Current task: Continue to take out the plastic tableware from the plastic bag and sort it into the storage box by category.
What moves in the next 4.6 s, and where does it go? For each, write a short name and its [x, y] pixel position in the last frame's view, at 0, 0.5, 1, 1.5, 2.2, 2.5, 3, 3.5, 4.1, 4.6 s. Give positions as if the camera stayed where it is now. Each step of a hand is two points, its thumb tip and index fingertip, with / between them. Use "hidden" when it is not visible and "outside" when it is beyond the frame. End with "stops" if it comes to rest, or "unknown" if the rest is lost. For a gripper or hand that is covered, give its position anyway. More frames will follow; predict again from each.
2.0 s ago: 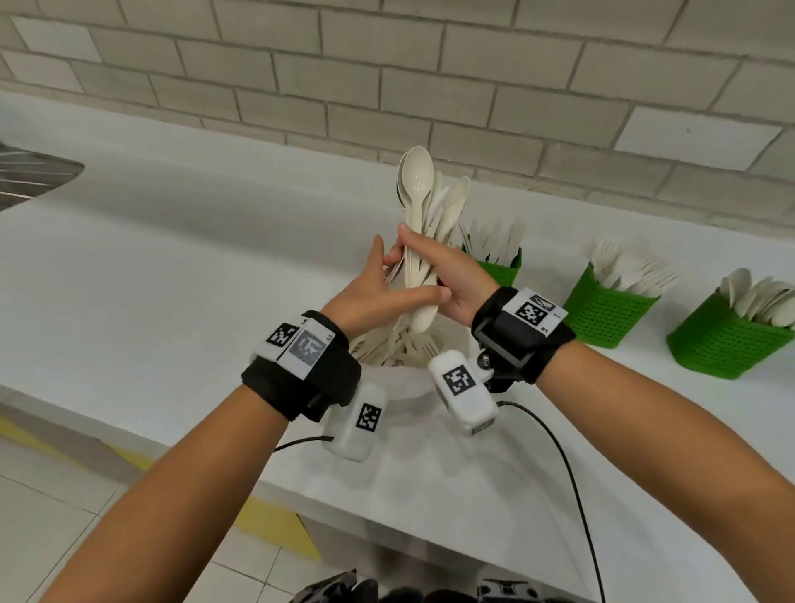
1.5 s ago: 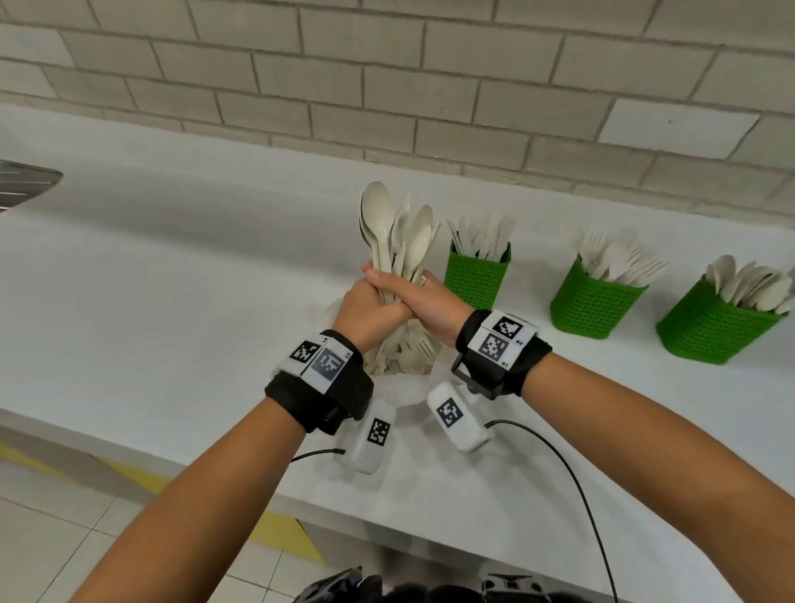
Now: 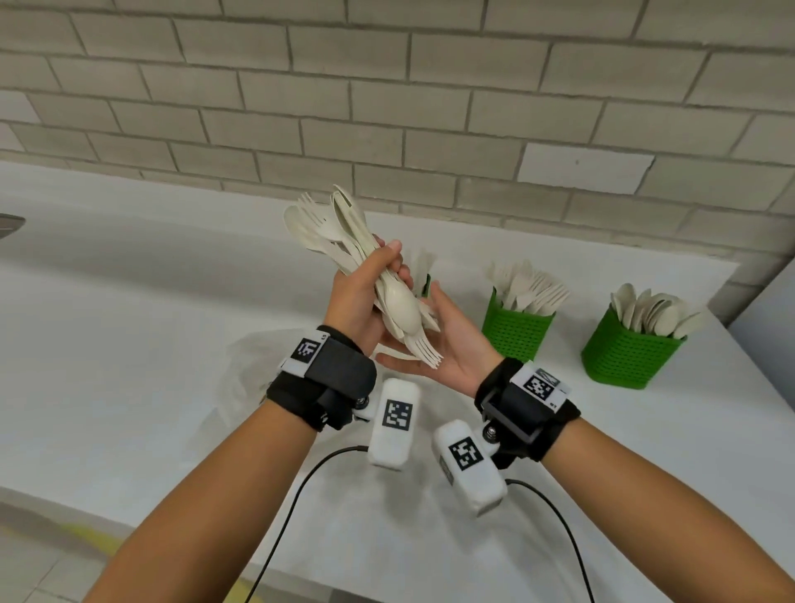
bunch of mixed plastic cutlery: [366, 267] [375, 284] [330, 282] [323, 296] [365, 294] [390, 298] [407, 292] stops
pair of white plastic forks: [404, 329] [422, 307] [427, 300] [430, 279] [575, 245] [550, 269] [547, 254] [539, 252] [541, 261] hidden
left hand: [399, 246]/[384, 251] [393, 249]/[389, 259] [342, 249]/[337, 262] [346, 276]/[333, 288] [391, 281]/[379, 290] [417, 284]/[405, 294] [430, 277]/[420, 288] stops
right hand: [428, 280]/[383, 296] [460, 317]/[463, 319] [440, 302]/[437, 302] [459, 262]/[440, 256] [578, 206]/[575, 209] [547, 233]/[542, 237] [534, 228]/[542, 235] [530, 234]/[530, 218] [519, 246]/[531, 217] [483, 245]/[486, 253]

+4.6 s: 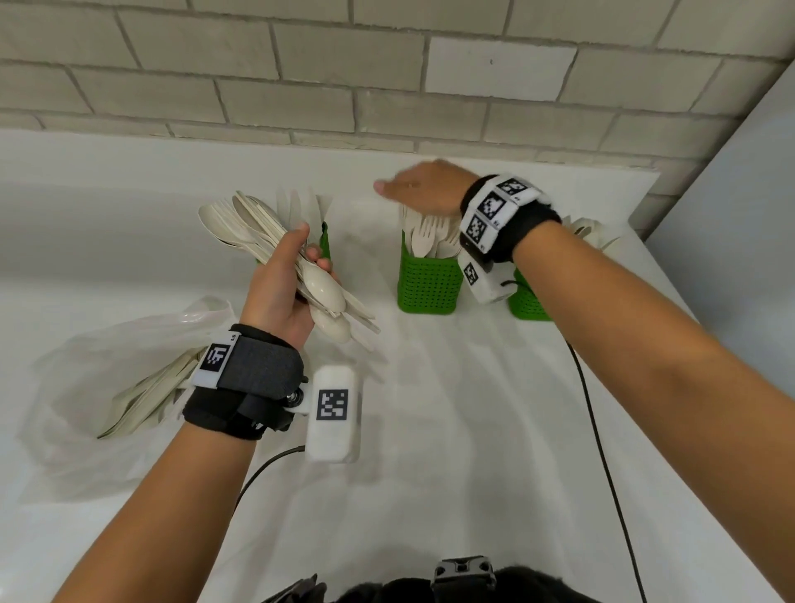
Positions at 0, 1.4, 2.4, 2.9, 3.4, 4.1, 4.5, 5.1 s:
bunch of mixed plastic cutlery: [286, 257] [239, 284] [258, 283] [286, 288] [287, 305] [268, 294] [334, 298] [466, 290]
small bunch of plastic spoons: hidden hidden [344, 186] [366, 252] [404, 232] [345, 276] [407, 290] [524, 253]
left hand: [307, 225]/[304, 243] [245, 229]/[276, 248] [278, 242]/[277, 270] [317, 270]/[334, 275] [301, 258]/[335, 288] [310, 268]/[302, 293] [375, 291]/[373, 301] [512, 297]/[506, 302]
right hand: [378, 181]/[389, 189] [233, 282]/[200, 267] [344, 134]/[314, 152] [324, 225]/[326, 254] [395, 198]/[381, 210] [314, 256]/[316, 253] [355, 268]/[367, 279] [508, 220]/[465, 235]

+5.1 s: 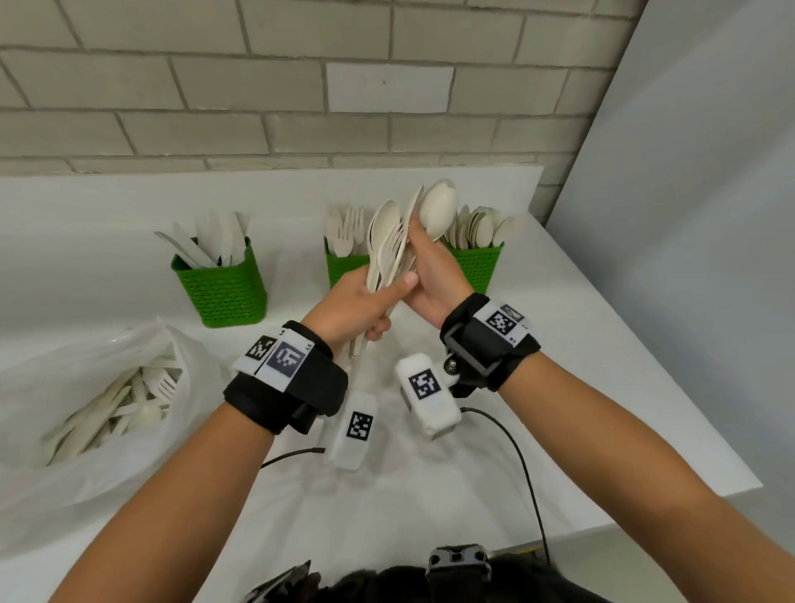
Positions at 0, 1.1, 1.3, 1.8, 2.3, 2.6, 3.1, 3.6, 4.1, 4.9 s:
bunch of mixed plastic cutlery: [379, 274] [412, 264] [423, 260] [384, 261] [379, 259] [378, 261] [273, 266] [131, 273] [82, 282] [98, 259]
small bunch of plastic spoons: [425, 236] [475, 220] [489, 207] [502, 195] [472, 234] hidden hidden hidden hidden hidden
pair of white plastic knives: hidden hidden hidden hidden hidden hidden [318, 284] [193, 248] [158, 285] [189, 287]
white plastic fork: hidden hidden hidden hidden hidden hidden hidden [110, 250] [61, 258] [90, 245]
left hand: [417, 273]/[414, 279] [447, 256]/[447, 276] [458, 245]/[463, 264] [415, 244]/[422, 255] [409, 238]/[416, 248] [406, 240]/[410, 263] [245, 212]/[275, 251] [126, 224]/[151, 257] [77, 222]/[71, 241] [108, 220]/[120, 205]
right hand: [406, 209]/[374, 228] [450, 219]/[452, 226] [466, 208]/[465, 213] [483, 205]/[492, 201] [460, 198]/[449, 201] [449, 184]/[440, 174] [304, 290]/[311, 275] [188, 262]/[184, 262] [146, 348]/[126, 333] [157, 313]/[149, 303]

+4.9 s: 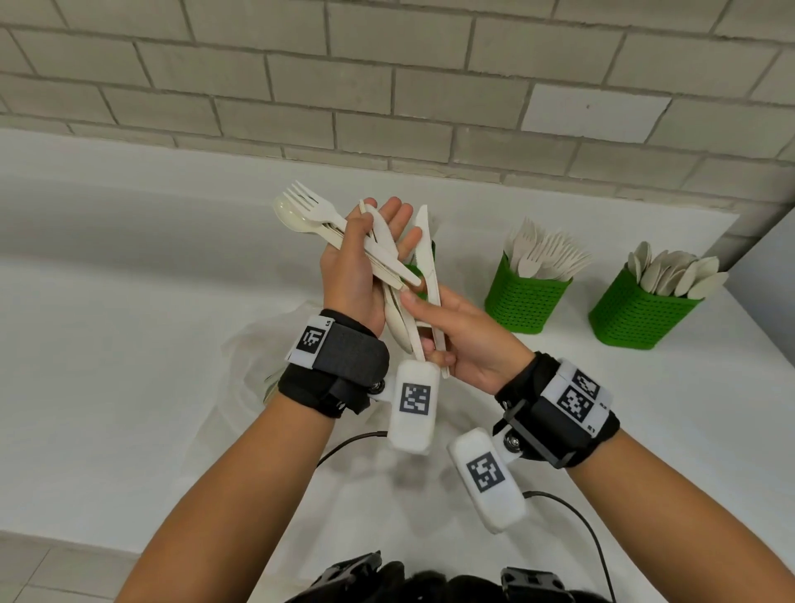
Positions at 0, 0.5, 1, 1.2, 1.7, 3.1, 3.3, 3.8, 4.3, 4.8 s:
bunch of mixed plastic cutlery: [354, 245] [331, 254] [339, 281] [339, 275] [357, 272] [482, 271] [544, 282] [564, 290] [481, 285] [535, 290]
pair of white plastic knives: [429, 286] [471, 259] [416, 201] [418, 236] hidden hidden hidden hidden hidden hidden
white plastic fork: [352, 233] [325, 248] [333, 271] [341, 272] [359, 266] [589, 293] [646, 266] [786, 194] [589, 216] hidden
left hand: [372, 213]/[382, 202] [345, 228]/[342, 223] [351, 250]/[347, 252] [356, 249]/[357, 251] [364, 238]/[377, 245] [504, 242]/[516, 243] [579, 278]/[601, 285] [586, 287]/[605, 290] [499, 274]/[515, 273] [569, 288]/[566, 303]
right hand: [397, 304]/[392, 293] [454, 250]/[461, 249] [400, 202]/[399, 221] [397, 238]/[412, 231] [415, 219]/[393, 189] [550, 316]/[536, 285] [590, 270]/[592, 285] [751, 197]/[745, 182] [565, 226]/[595, 187] [578, 205]/[572, 183]

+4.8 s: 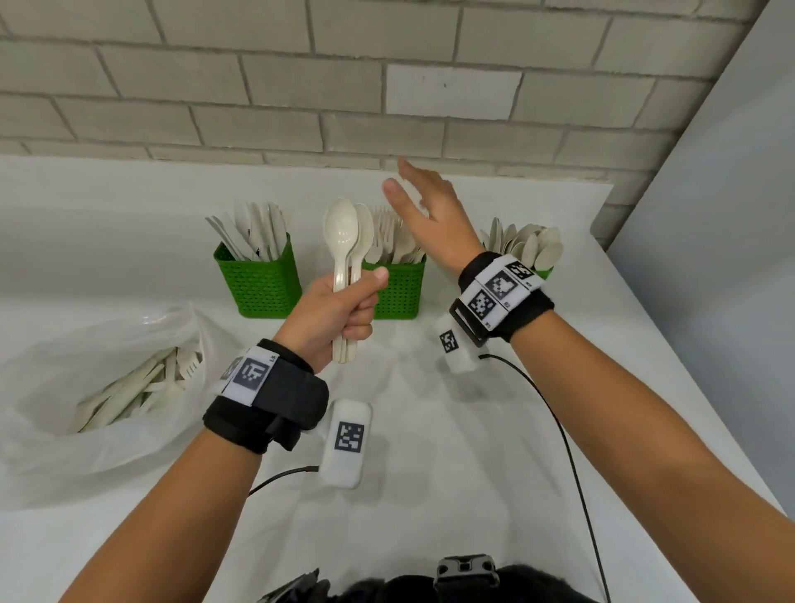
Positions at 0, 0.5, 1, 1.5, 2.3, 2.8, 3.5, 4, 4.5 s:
bunch of mixed plastic cutlery: [345, 276] [502, 247] [549, 201] hidden hidden hidden hidden hidden hidden
translucent white plastic bag: [118, 392] [118, 392] [118, 392] [118, 392] [118, 392] [175, 385] [161, 396] [153, 395] [146, 394]
left hand: [383, 271]/[377, 287] [507, 299]/[496, 306] [377, 326]/[386, 312] [340, 323]/[353, 314] [118, 283]/[133, 273] [126, 400]/[116, 387] [30, 456]/[69, 377] [71, 417]/[95, 364] [72, 437]/[87, 364]
right hand: [386, 185]/[395, 163] [475, 246]/[480, 243] [548, 185]/[567, 147] [493, 210]/[502, 222] [388, 195]/[380, 176] [161, 377]/[172, 387] [124, 403]/[85, 385] [116, 417]/[86, 382] [115, 421]/[94, 387]

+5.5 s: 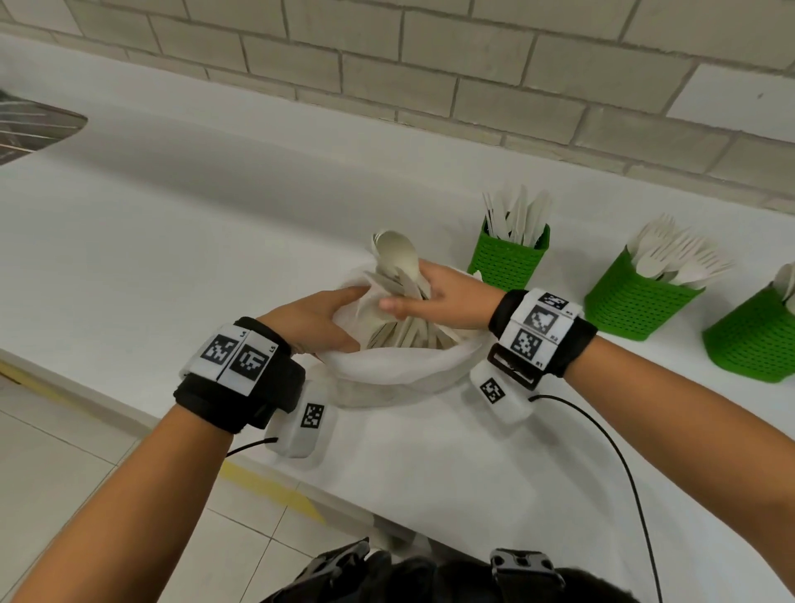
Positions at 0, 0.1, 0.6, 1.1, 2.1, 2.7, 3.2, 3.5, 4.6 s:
thick bunch of mixed plastic cutlery: [404, 288] [408, 277] [433, 233] [445, 224] [643, 295] [600, 291] [524, 260] [511, 252] [562, 247]
white plastic knife: hidden hidden [438, 229] [454, 221] [650, 280] [606, 283] [546, 254] [561, 236] [635, 257]
left hand: [360, 348]/[378, 293] [372, 349]/[388, 298] [447, 286]/[401, 230] [464, 305]/[453, 289] [667, 335]/[679, 335] [638, 322]/[647, 308] [556, 292]/[545, 261] [544, 283]/[532, 254] [569, 275]/[549, 244]
right hand: [379, 303]/[385, 291] [380, 297]/[390, 294] [397, 221]/[400, 237] [404, 225]/[407, 217] [622, 280]/[706, 177] [596, 268]/[634, 209] [557, 242]/[555, 260] [586, 208]/[582, 219] [606, 193]/[607, 222]

